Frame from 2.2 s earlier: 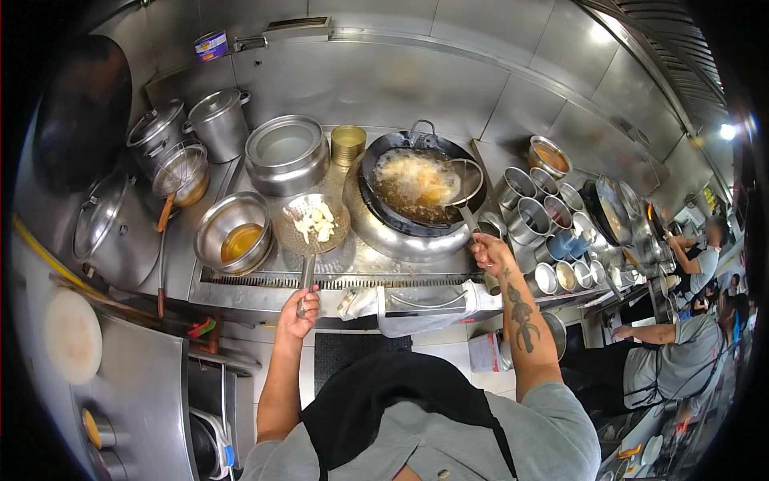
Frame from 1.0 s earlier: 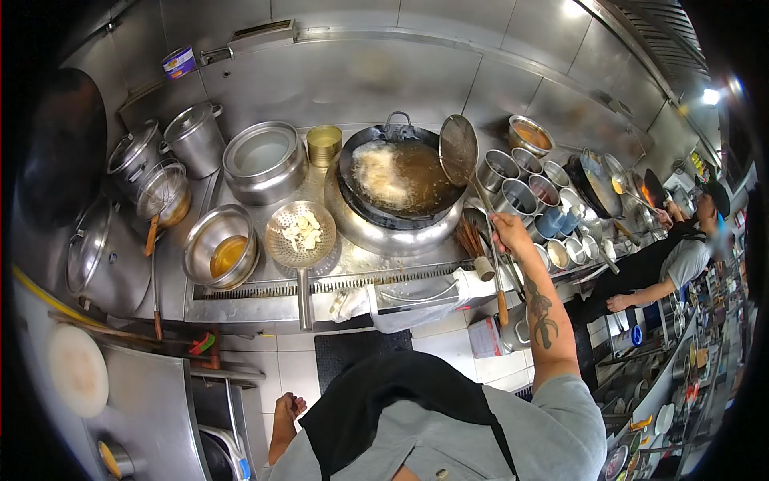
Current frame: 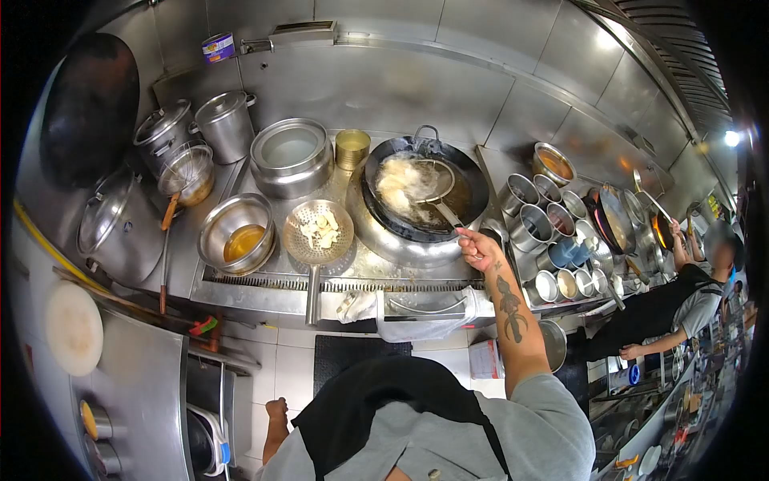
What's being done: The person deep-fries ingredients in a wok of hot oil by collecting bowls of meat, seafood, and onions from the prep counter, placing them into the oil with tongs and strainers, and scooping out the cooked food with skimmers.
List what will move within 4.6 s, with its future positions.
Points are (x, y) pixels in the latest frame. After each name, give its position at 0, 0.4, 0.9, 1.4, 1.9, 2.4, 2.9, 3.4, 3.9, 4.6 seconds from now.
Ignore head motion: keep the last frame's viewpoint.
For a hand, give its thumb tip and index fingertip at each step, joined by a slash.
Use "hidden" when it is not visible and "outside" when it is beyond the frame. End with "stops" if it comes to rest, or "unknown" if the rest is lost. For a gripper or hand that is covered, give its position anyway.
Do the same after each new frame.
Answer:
wire mesh strainer: (428, 180) (444, 178) (460, 176) (468, 165) (468, 187) (440, 194) (444, 190) (463, 181) (473, 170) (458, 197)
right hand: (466, 232)/(459, 231) (482, 239)/(475, 239) (487, 240)/(480, 239) (496, 238)/(489, 238) (505, 245)/(499, 246) (483, 248)/(475, 248) (488, 250)/(481, 251) (493, 246)/(486, 247) (500, 241)/(493, 239) (495, 254)/(488, 252)

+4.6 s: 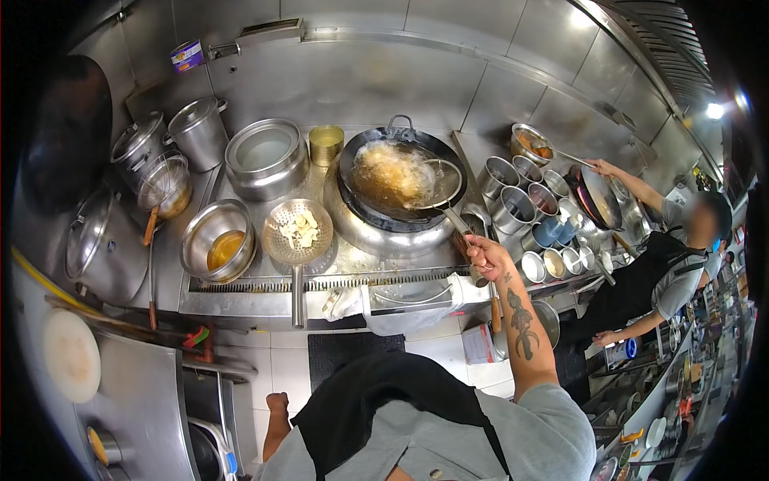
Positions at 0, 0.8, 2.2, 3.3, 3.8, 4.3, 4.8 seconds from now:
wire mesh strainer: (434, 184) (448, 161) (309, 146) (219, 226) stops
perforated steel skimmer: (298, 232) (298, 232) (298, 232) (298, 232) (298, 231) (295, 224) (442, 320)
left hand: (285, 396)/(286, 401) (285, 398)/(286, 403) (277, 429)/(279, 433) (269, 349)/(279, 352) (305, 292)/(303, 293) (295, 307)/(291, 304) (382, 414)/(392, 405)
right hand: (476, 239)/(469, 238) (486, 235)/(477, 235) (330, 195)/(332, 192) (233, 304)/(233, 305) (342, 301)/(340, 290) (398, 374)/(400, 363) outside

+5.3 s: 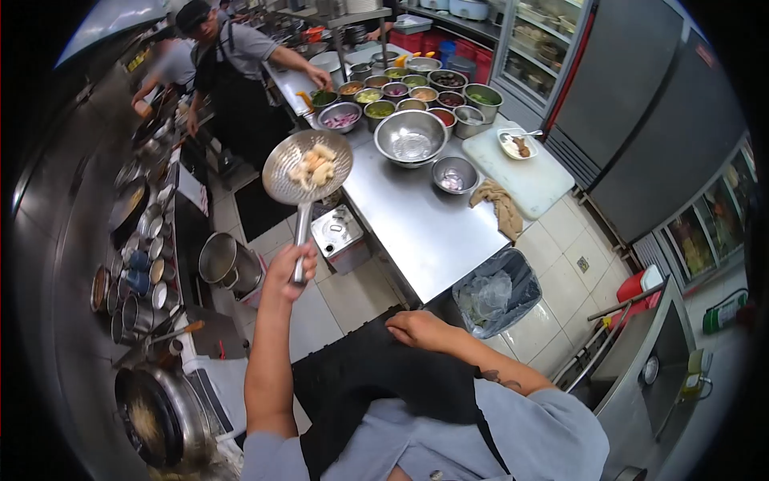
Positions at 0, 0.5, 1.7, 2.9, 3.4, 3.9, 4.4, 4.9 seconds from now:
perforated steel skimmer: (308, 166) (404, 105) (165, 427) outside stops
small steel bowl: (454, 176) (454, 176) (454, 176) (454, 176) (454, 176) (431, 197) (224, 353) outside
left hand: (306, 246)/(310, 243) (391, 174)/(381, 165) (208, 449)/(208, 444) outside outside outside outside outside
right hand: (393, 332)/(391, 325) (445, 323)/(444, 316) (335, 264)/(336, 259) (287, 302)/(288, 299) (440, 195)/(435, 204) (442, 214)/(440, 216) (238, 344)/(240, 345) outside/(157, 478)

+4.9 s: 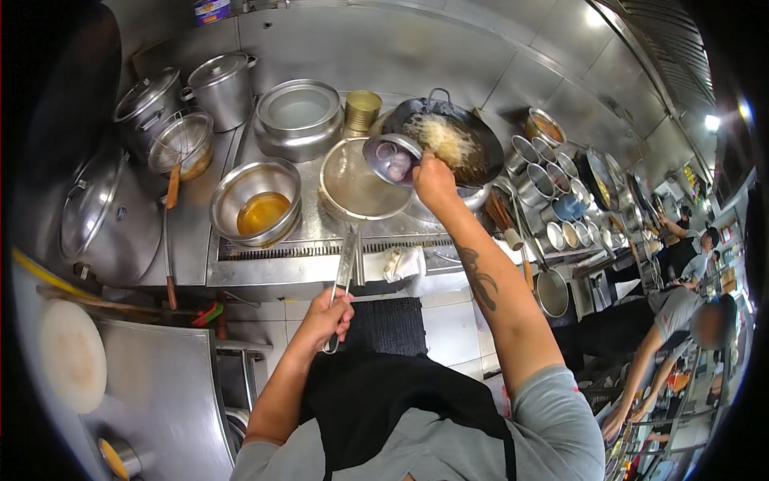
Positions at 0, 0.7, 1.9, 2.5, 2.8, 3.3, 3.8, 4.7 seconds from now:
wire mesh strainer: (363, 179) (371, 169) (468, 145) stops
small steel bowl: (394, 159) (466, 142) (510, 418) (506, 397) (500, 394) (535, 416) (538, 473) (509, 413)
left hand: (349, 298)/(351, 300) (340, 294)/(341, 296) (466, 193)/(466, 195) (442, 199)/(442, 203) (442, 198)/(441, 204) (414, 338)/(411, 339) (391, 350)/(389, 351) (361, 392)/(358, 392)
right hand: (420, 168)/(426, 162) (481, 167)/(481, 172) (502, 438)/(497, 439) (501, 417)/(498, 418) (497, 414)/(493, 415) (519, 428)/(516, 426) (522, 475)/(520, 471) (500, 425)/(497, 426)

